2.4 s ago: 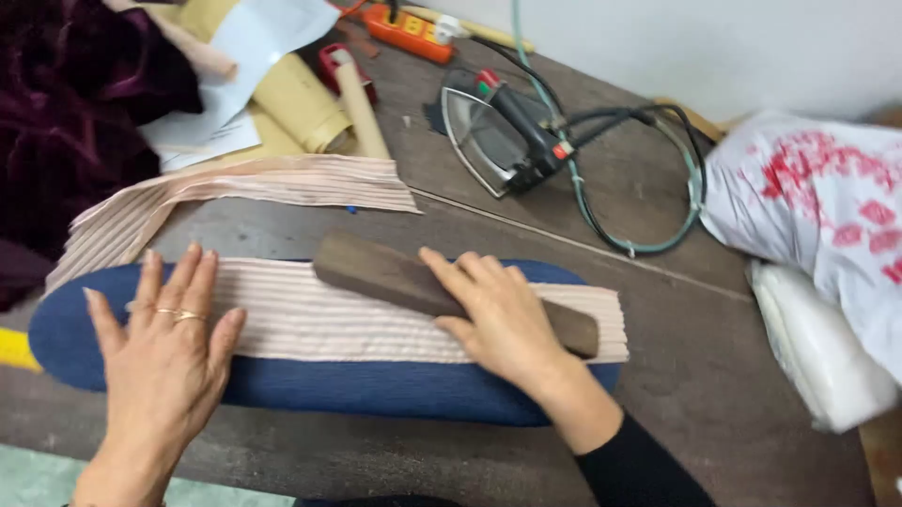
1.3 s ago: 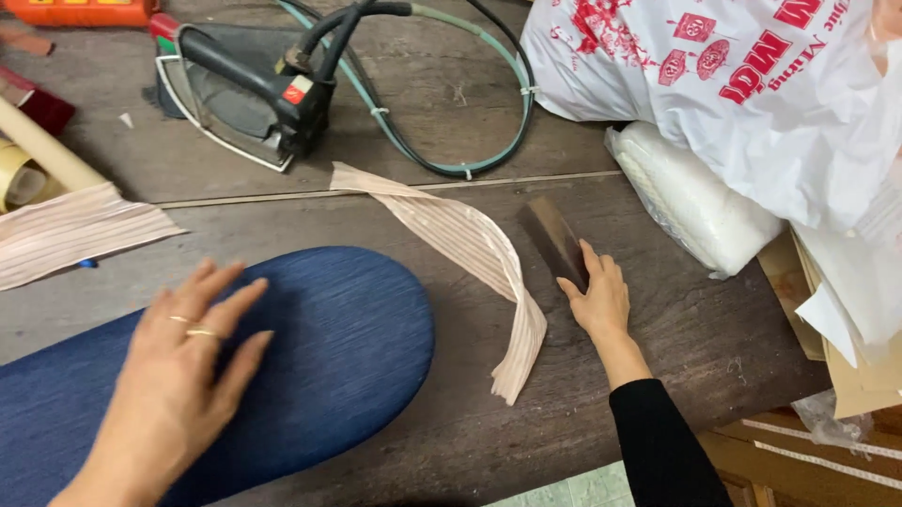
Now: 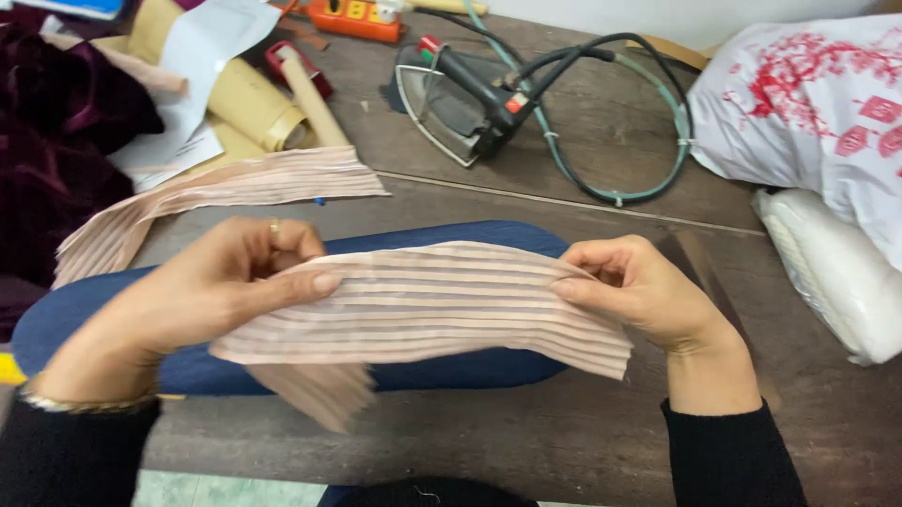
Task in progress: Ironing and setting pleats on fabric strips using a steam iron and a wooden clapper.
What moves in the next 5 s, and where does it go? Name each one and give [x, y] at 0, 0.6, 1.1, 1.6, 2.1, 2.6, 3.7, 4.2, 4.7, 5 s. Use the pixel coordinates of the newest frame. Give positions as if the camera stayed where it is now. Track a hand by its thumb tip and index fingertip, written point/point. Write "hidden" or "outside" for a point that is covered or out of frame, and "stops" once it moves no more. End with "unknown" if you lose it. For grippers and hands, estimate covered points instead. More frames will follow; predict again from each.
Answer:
pale pink pleated fabric strip: [423, 303] [363, 299] [362, 303] [364, 306] [345, 328] [347, 323] [326, 329] [317, 332] [319, 322] [339, 352]
left hand: [335, 280]/[310, 297] [115, 343]/[120, 308] [126, 278]/[108, 271] [93, 262]/[85, 277] [71, 294]/[52, 305] [324, 316]/[312, 250] unknown
right hand: [555, 289]/[544, 293] [542, 286]/[547, 281] [561, 272]/[570, 285] [564, 263]/[571, 273] [564, 265]/[570, 280] [420, 296]/[429, 238] [593, 288]/[586, 276] [567, 344]/[552, 325] [583, 302]/[571, 305] [616, 280]/[615, 286]

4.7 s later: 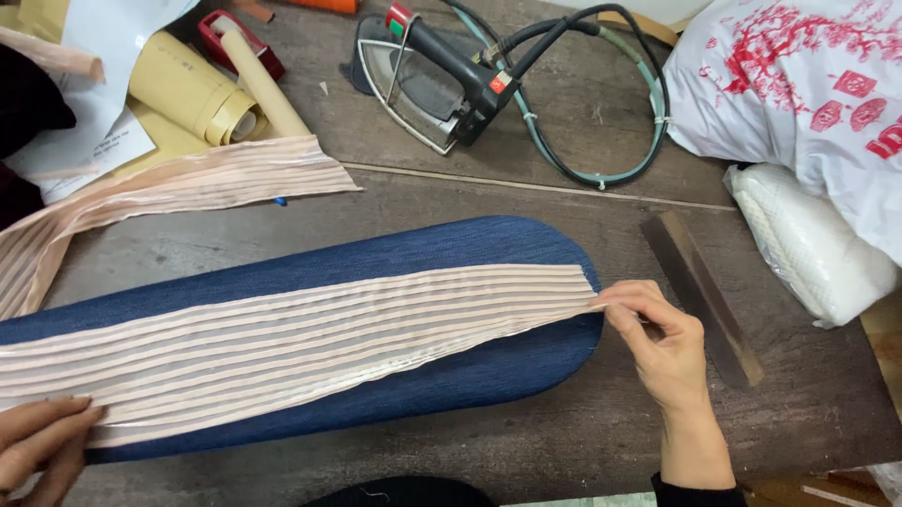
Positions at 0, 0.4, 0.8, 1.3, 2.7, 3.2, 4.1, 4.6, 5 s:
pale pink pleated fabric strip: [303, 341] [327, 370] [319, 383] [330, 386] [332, 374] [342, 359] [394, 344] [342, 344] [352, 345]
left hand: [69, 454]/[98, 410] [55, 384]/[70, 376] [62, 355]/[68, 353] [102, 374]/[100, 378] [245, 344]/[236, 327] [281, 323]/[267, 325] [417, 294]/[320, 312] [461, 276]/[335, 308] [465, 278]/[327, 298]
right hand: [608, 307]/[594, 310] [639, 280]/[635, 286] [588, 290]/[585, 303] [584, 291]/[585, 292] [570, 283]/[575, 285] [570, 261]/[574, 269] [571, 264]/[574, 272] [561, 262]/[589, 272] [571, 143]/[575, 145]

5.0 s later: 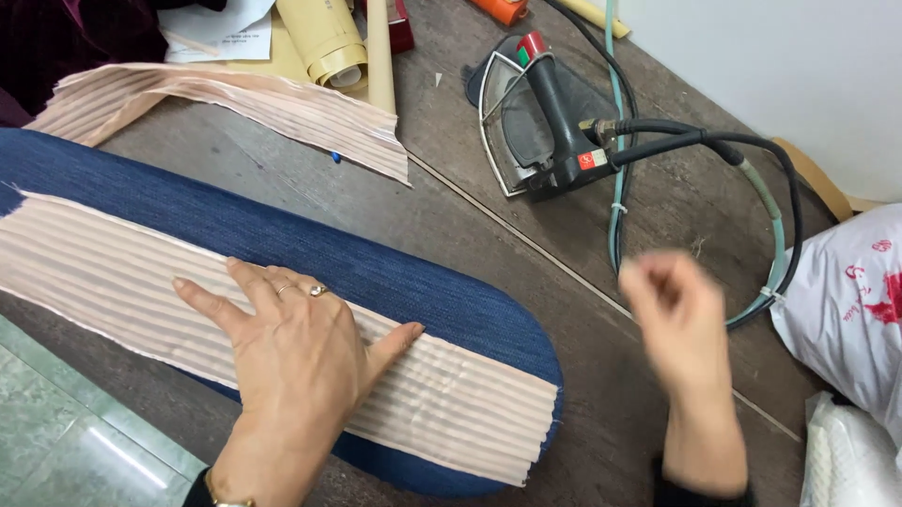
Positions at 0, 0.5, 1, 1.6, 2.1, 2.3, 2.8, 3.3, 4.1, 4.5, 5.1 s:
steam iron with black handle: [541, 121] [545, 128] [587, 199] [589, 468] [518, 434] [399, 385] [623, 488] outside [454, 409] [326, 371] [164, 313]
pale pink pleated fabric strip: [268, 331] [264, 342] [271, 302] [265, 294] [295, 313] [288, 305] [297, 302] [311, 289] [320, 306] [312, 309] [266, 291]
left hand: [422, 334]/[278, 274] [428, 345]/[281, 285] [426, 331]/[293, 279] [427, 337]/[292, 285] [222, 326]/[220, 266] [199, 309]/[203, 261] [192, 314]/[197, 266] [193, 313]/[194, 267] [161, 300]/[154, 240] [67, 266]/[77, 211] [0, 235]/outside
right hand: [620, 269]/[626, 273] [513, 82]/[531, 94] [567, 125]/[593, 179] [584, 466]/[601, 460] [489, 423]/[523, 422] [360, 374]/[431, 395] [628, 459]/[643, 474] outside [431, 384]/[460, 394] [288, 351]/[346, 367] [118, 290]/[204, 322]

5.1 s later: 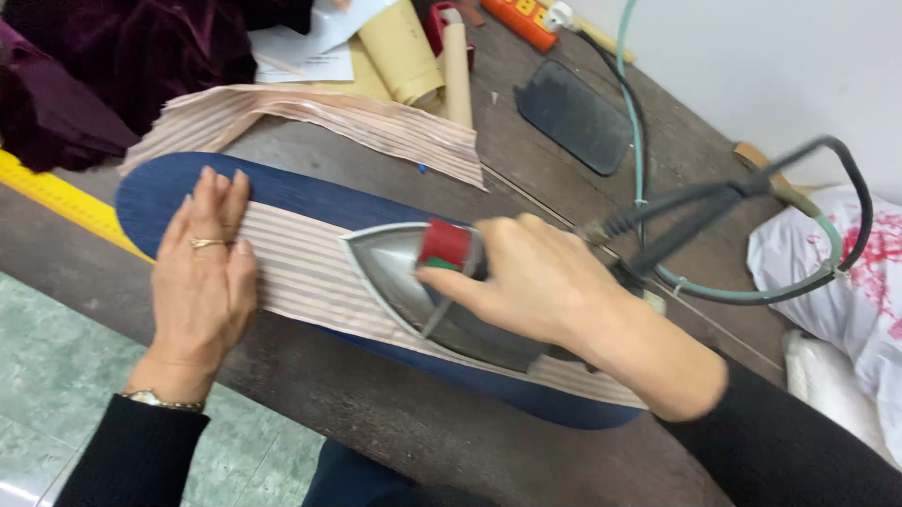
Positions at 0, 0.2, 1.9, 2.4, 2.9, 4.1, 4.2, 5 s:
steam iron with black handle: [448, 289] [569, 330] [590, 124] stops
dark wooden clapper: [752, 451] [752, 451] [716, 390] [712, 337] [473, 277] [697, 367] [704, 375] [703, 336]
pale pink pleated fabric strip: [359, 289] [376, 294] [382, 327] [413, 296] [397, 308] [407, 302] [407, 303] [450, 315]
right hand: [417, 273]/[489, 291] [559, 308]/[586, 316] [695, 417]/[737, 401] [699, 366]/[737, 319] [481, 315]/[476, 250] [692, 386]/[713, 355] [697, 396]/[722, 369] [634, 332]/[633, 295]

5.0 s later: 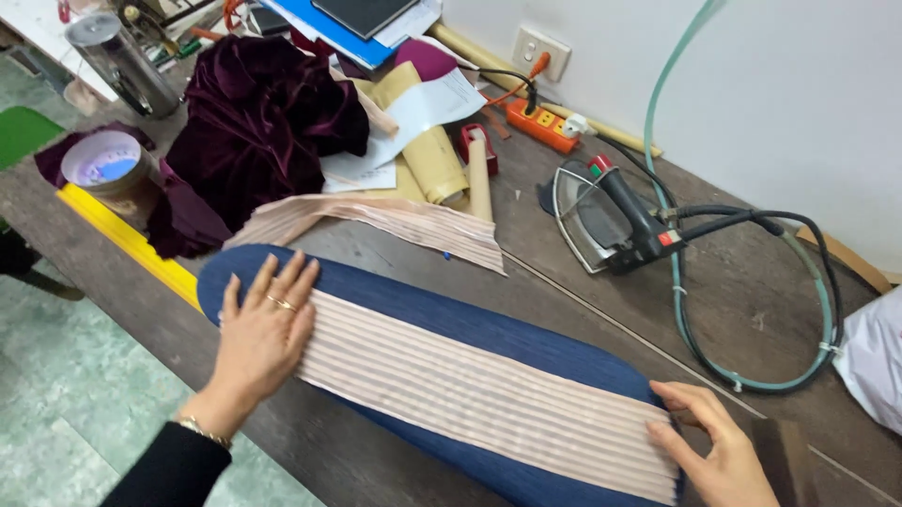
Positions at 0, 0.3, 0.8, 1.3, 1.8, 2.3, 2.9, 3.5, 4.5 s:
pale pink pleated fabric strip: [458, 394] [446, 386] [484, 414] [454, 411] [402, 347] [402, 347] [402, 347] [412, 412] [328, 243]
pale pink pleated fabric strip: [374, 214] [374, 214] [374, 214] [391, 215] [392, 210] [396, 258] [425, 359] [495, 399] [484, 287]
left hand: [314, 307]/[316, 262] [280, 280]/[285, 252] [265, 245]/[281, 240] [352, 211]/[359, 192] [395, 202]/[393, 200] [313, 203]/[328, 213] [310, 293]/[316, 291] [286, 323]/[296, 290] [408, 280]/[458, 215]
right hand: [655, 430]/[652, 388] [649, 429]/[656, 400] [688, 451]/[706, 442] [683, 433]/[685, 440] [619, 355]/[632, 324] [518, 286]/[525, 302] [626, 433]/[629, 410] [779, 458]/[777, 458] [563, 334]/[564, 323]

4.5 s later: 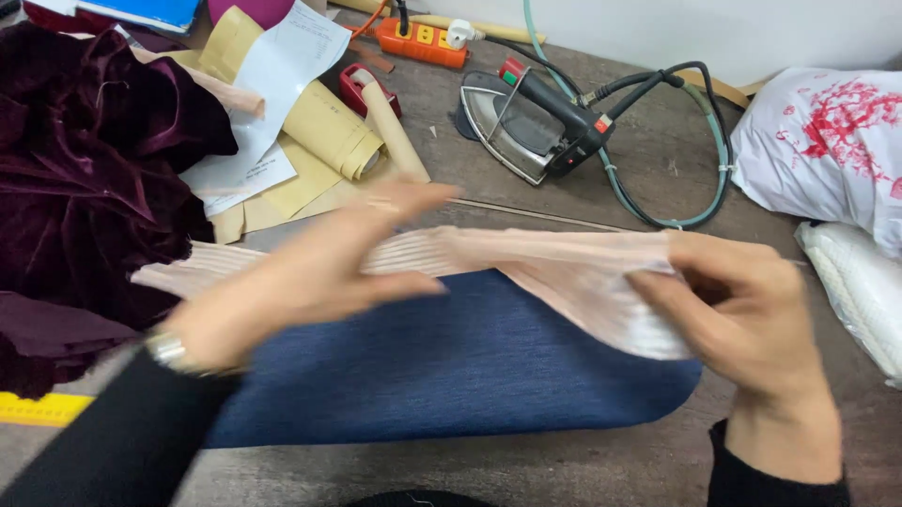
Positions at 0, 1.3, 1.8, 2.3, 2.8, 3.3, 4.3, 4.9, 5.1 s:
steam iron with black handle: [533, 124] [533, 124] [533, 124] [533, 124] [533, 124] [530, 118] [689, 273] [641, 319] [594, 328]
pale pink pleated fabric strip: [500, 256] [449, 332] [427, 333] [437, 368] [453, 361] [459, 349] [432, 362] [439, 371] [424, 372]
left hand: [437, 292]/[459, 194] [153, 397]/[174, 348] [181, 344]/[157, 365] [308, 363]/[284, 323] [463, 380]/[435, 309] [461, 376]/[427, 310] [465, 384]/[434, 312] [442, 379]/[411, 314] [375, 372]/[336, 315]
right hand: [632, 275]/[625, 263] [697, 329]/[668, 327] [663, 330]/[652, 319] [669, 330]/[651, 289] [639, 350]/[645, 295] [569, 128]/[575, 98] [732, 260]/[711, 253] [654, 316]/[672, 314] [597, 327]/[638, 320]

